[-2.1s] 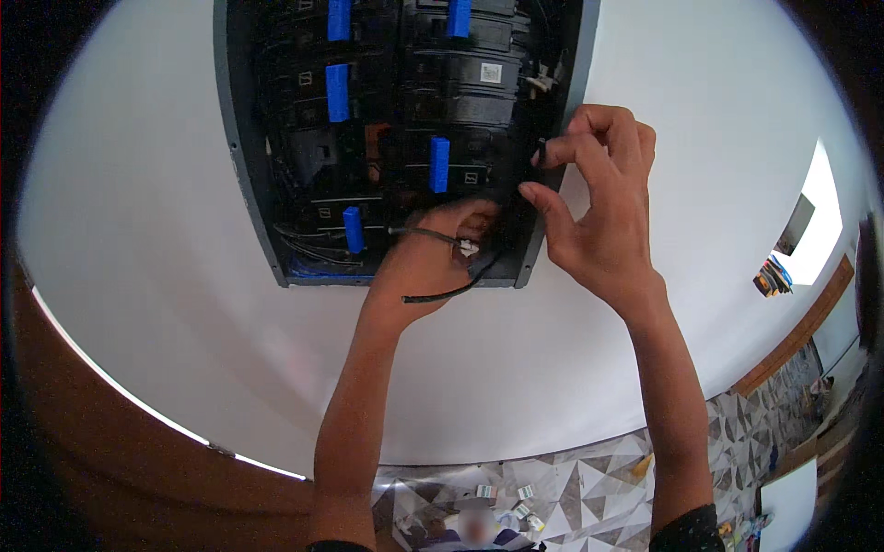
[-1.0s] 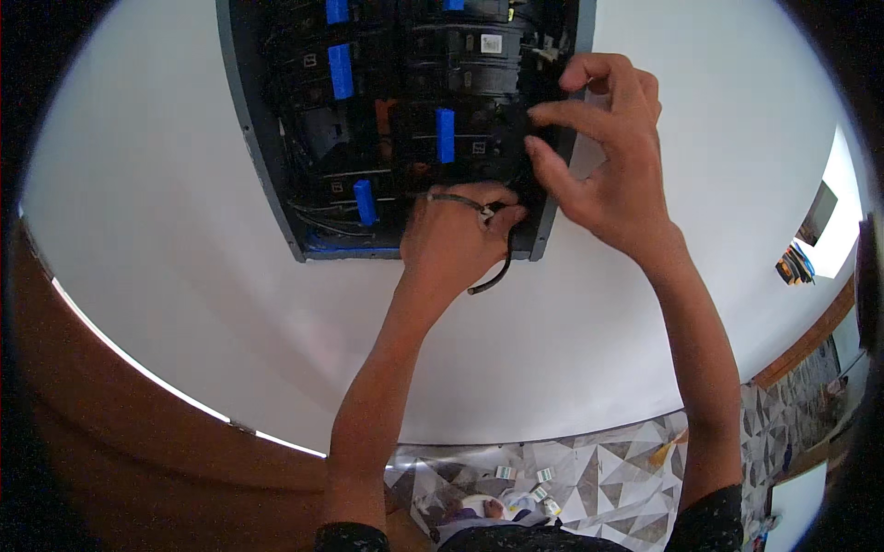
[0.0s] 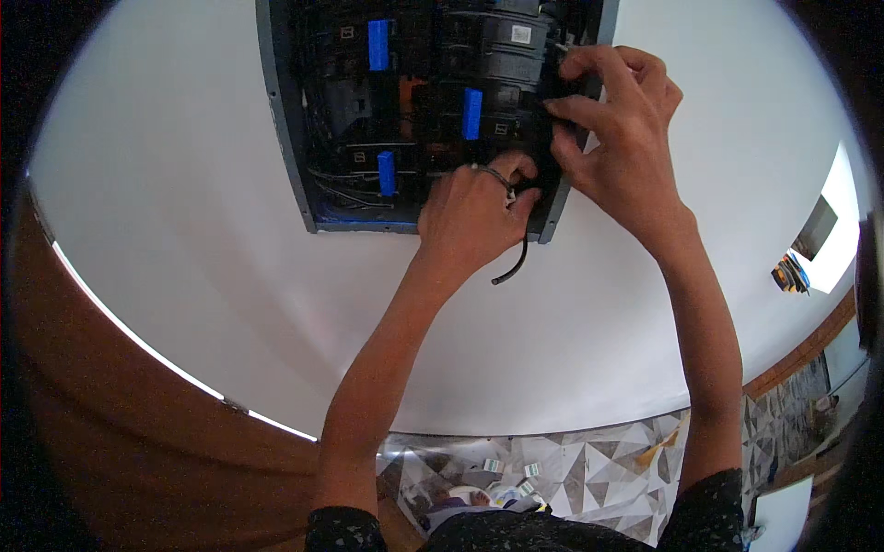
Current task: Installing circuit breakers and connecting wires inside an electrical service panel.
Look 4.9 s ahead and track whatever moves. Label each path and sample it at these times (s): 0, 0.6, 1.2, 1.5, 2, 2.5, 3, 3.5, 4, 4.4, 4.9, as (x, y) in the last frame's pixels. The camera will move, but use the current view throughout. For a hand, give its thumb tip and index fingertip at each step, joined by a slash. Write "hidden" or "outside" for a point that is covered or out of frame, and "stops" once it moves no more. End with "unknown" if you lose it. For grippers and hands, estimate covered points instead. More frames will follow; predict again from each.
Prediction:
black wire with stripped tip: (550, 119) (570, 163) (479, 176) (495, 202) (537, 193) (555, 225) (579, 225) (586, 241) stops
red and black wire stripper: hidden hidden (828, 287) (788, 257) (786, 252) (824, 357) (648, 388) (626, 306) (624, 306) (619, 302) (619, 297)
loose black wire: (519, 264) (486, 243) stops
left hand: (529, 194)/(520, 175) (553, 354)/(559, 310) (485, 180)/(472, 156) (496, 214)/(471, 163) (549, 208)/(547, 190) (591, 235)/(591, 217) (601, 226)/(601, 215) (612, 247)/(609, 241) stops
right hand: (573, 128)/(561, 108) (581, 182)/(581, 167) (793, 257)/(801, 252) (788, 259)/(794, 261) (799, 262)/(804, 265) (815, 374)/(819, 370) (645, 403)/(628, 383) (603, 337)/(582, 289) (601, 338)/(580, 289) (591, 329)/(581, 287) (587, 324)/(586, 293)

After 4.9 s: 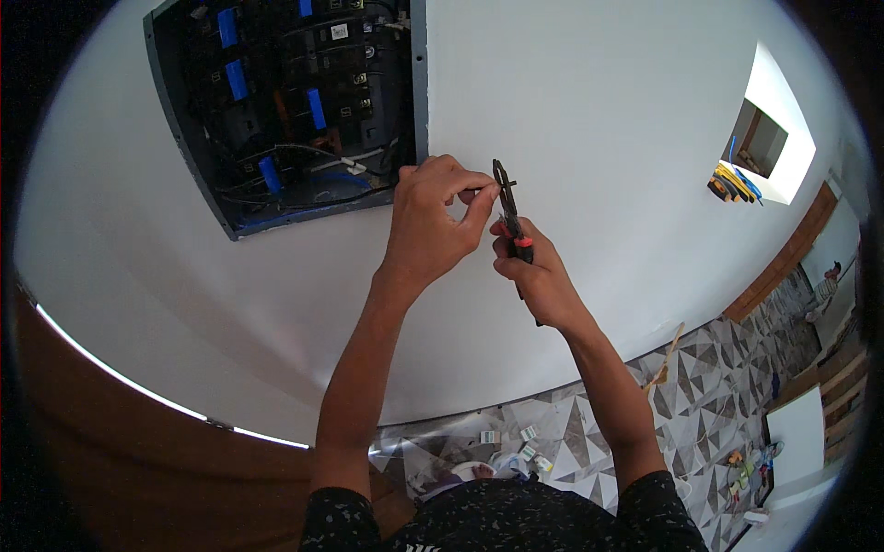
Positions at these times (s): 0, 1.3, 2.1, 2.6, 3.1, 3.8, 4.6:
red and black wire stripper: (515, 232) (515, 226) (522, 227) (513, 238) (582, 254) (599, 295) (522, 225)
left hand: (493, 191)/(490, 187) (491, 187)/(489, 178) (518, 234)/(475, 203) (501, 228)/(454, 212) (504, 198)/(461, 205) (484, 186)/(474, 189) (489, 201)/(493, 197)
right hand: (498, 266)/(493, 238) (498, 262)/(491, 231) (519, 253)/(520, 231) (487, 274)/(490, 251) (550, 266)/(551, 235) (580, 318)/(561, 277) (498, 249)/(491, 237)

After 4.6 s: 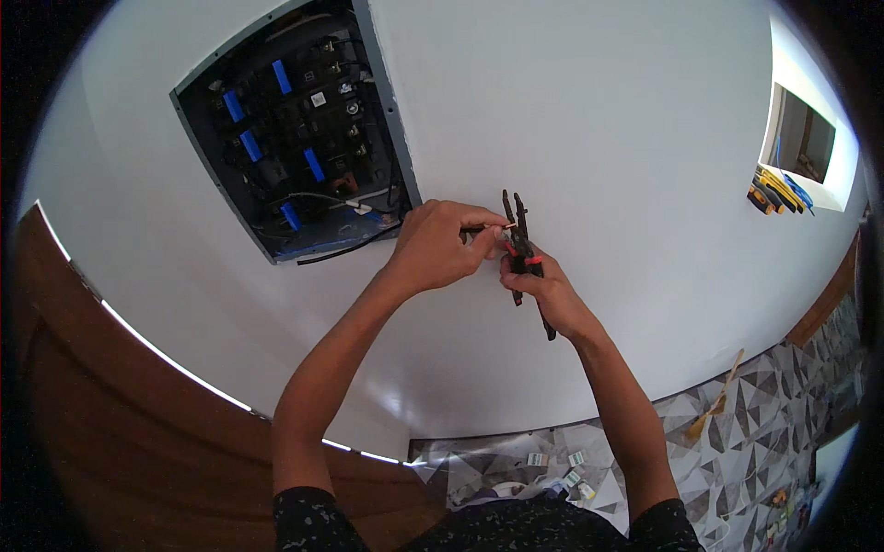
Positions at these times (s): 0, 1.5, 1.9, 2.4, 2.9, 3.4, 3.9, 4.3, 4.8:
black wire with stripped tip: (472, 229) (470, 233) (379, 194) (382, 202) (385, 210) (385, 210) (385, 210) (380, 213) (385, 141)
red and black wire stripper: (522, 254) (571, 346) (741, 388) (775, 164) (770, 176) (775, 175) hidden hidden hidden
loose black wire: (340, 253) (340, 253) (340, 253) (340, 253) (340, 253) (340, 253) (325, 245) (321, 242) (344, 225)
left hand: (493, 231)/(501, 225) (488, 235)/(502, 227) (382, 224)/(384, 198) (347, 227)/(340, 205) (345, 263)/(331, 241) (369, 271)/(347, 251) (379, 236)/(338, 198) (388, 213)/(349, 180) (401, 214)/(392, 206)
right hand: (507, 277)/(504, 264) (553, 360)/(561, 334) (728, 400)/(729, 402) (766, 176)/(775, 178) (774, 180)/(778, 175) (778, 186)/(782, 178) (803, 105)/(801, 93) (390, 216)/(404, 201) (400, 158)/(411, 143)

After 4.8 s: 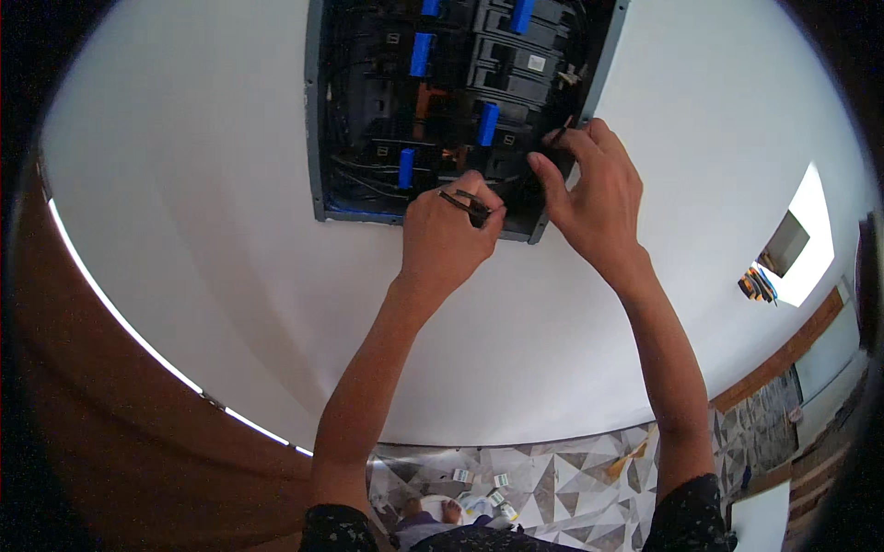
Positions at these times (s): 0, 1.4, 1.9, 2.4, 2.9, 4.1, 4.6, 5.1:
black wire with stripped tip: (552, 141) (557, 138) (552, 134) (556, 132) (552, 133) (552, 129) (539, 120) (538, 120)
loose black wire: (463, 206) (490, 188) (489, 192) (458, 199) (460, 200) (489, 204) (486, 198) (484, 197)
left hand: (493, 213)/(489, 201) (515, 188)/(514, 179) (514, 186)/(516, 176) (494, 208)/(485, 198) (488, 210)/(481, 197) (505, 194)/(505, 176) stops
right hand: (539, 161)/(557, 152) (554, 149)/(553, 127) (556, 143)/(551, 129) (553, 139)/(551, 124) (548, 139)/(552, 126) (558, 142)/(553, 127) (552, 143)/(548, 131) (552, 144)/(546, 129)

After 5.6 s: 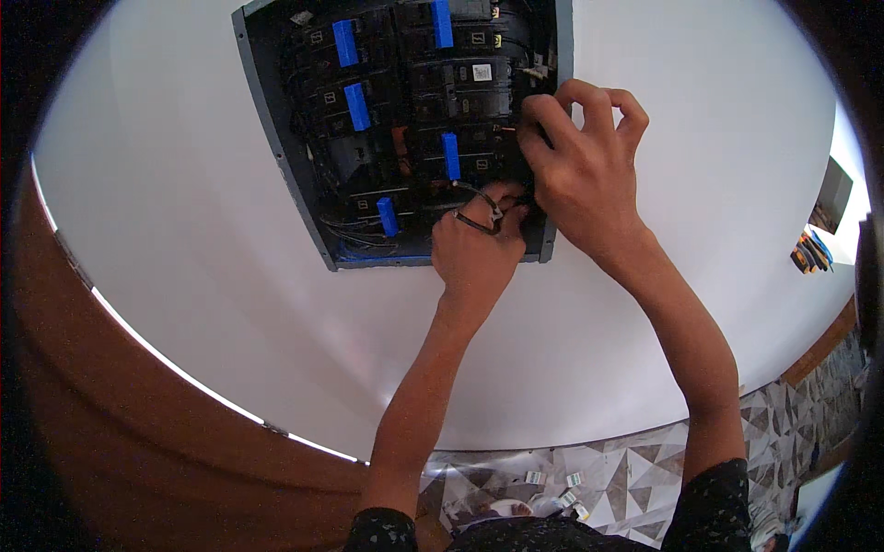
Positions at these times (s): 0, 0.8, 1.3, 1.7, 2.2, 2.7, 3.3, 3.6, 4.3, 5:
black wire with stripped tip: (518, 130) (509, 128) (505, 140) (503, 143) (496, 143) (490, 146) (506, 145) (506, 146) (507, 142) (517, 130)
loose black wire: (478, 226) (461, 235) (456, 246) (454, 248) (446, 256) (442, 266) (458, 266) (457, 266) (458, 265) (471, 249)
left hand: (519, 208)/(515, 192) (516, 210)/(512, 196) (511, 216)/(509, 203) (510, 218)/(508, 201) (502, 223)/(502, 208) (497, 233)/(499, 217) (509, 226)/(514, 212) (509, 225)/(509, 211) (511, 220)/(511, 208) (529, 207)/(527, 196)
right hand: (541, 153)/(544, 151) (539, 149)/(534, 137) (535, 161)/(532, 142) (533, 169)/(530, 146) (525, 170)/(529, 145) (521, 170)/(526, 148) (530, 158)/(533, 144) (534, 157)/(536, 144) (531, 155)/(535, 147) (544, 145)/(534, 142)

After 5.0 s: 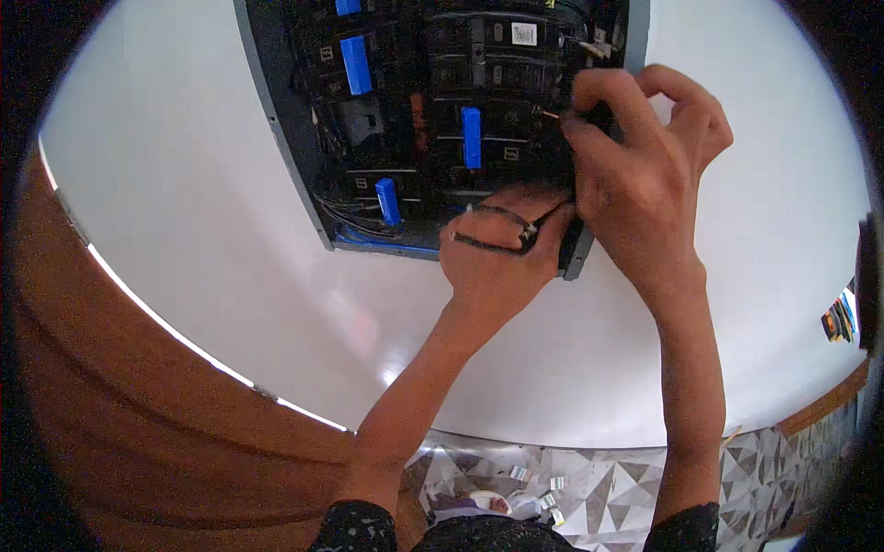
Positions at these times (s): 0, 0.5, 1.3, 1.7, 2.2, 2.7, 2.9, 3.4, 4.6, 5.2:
black wire with stripped tip: (564, 117) (571, 113) hidden hidden hidden hidden hidden hidden (479, 162) (572, 179)
loose black wire: (489, 247) (502, 192) hidden hidden hidden hidden hidden hidden (436, 233) (497, 251)
left hand: (564, 210)/(564, 197) (571, 199)/(568, 185) (527, 202)/(504, 178) (489, 178)/(485, 163) (447, 176)/(444, 163) (421, 174)/(418, 161) (419, 175)/(415, 160) (418, 176)/(413, 165) (508, 196)/(504, 179) (567, 213)/(570, 200)
right hand: (593, 141)/(582, 134) (594, 128)/(578, 115) (512, 170)/(536, 123) (737, 370)/(765, 355) (850, 335)/(854, 333) (834, 311)/(836, 309) (843, 305)/(841, 310) (839, 307)/(834, 305) unknown

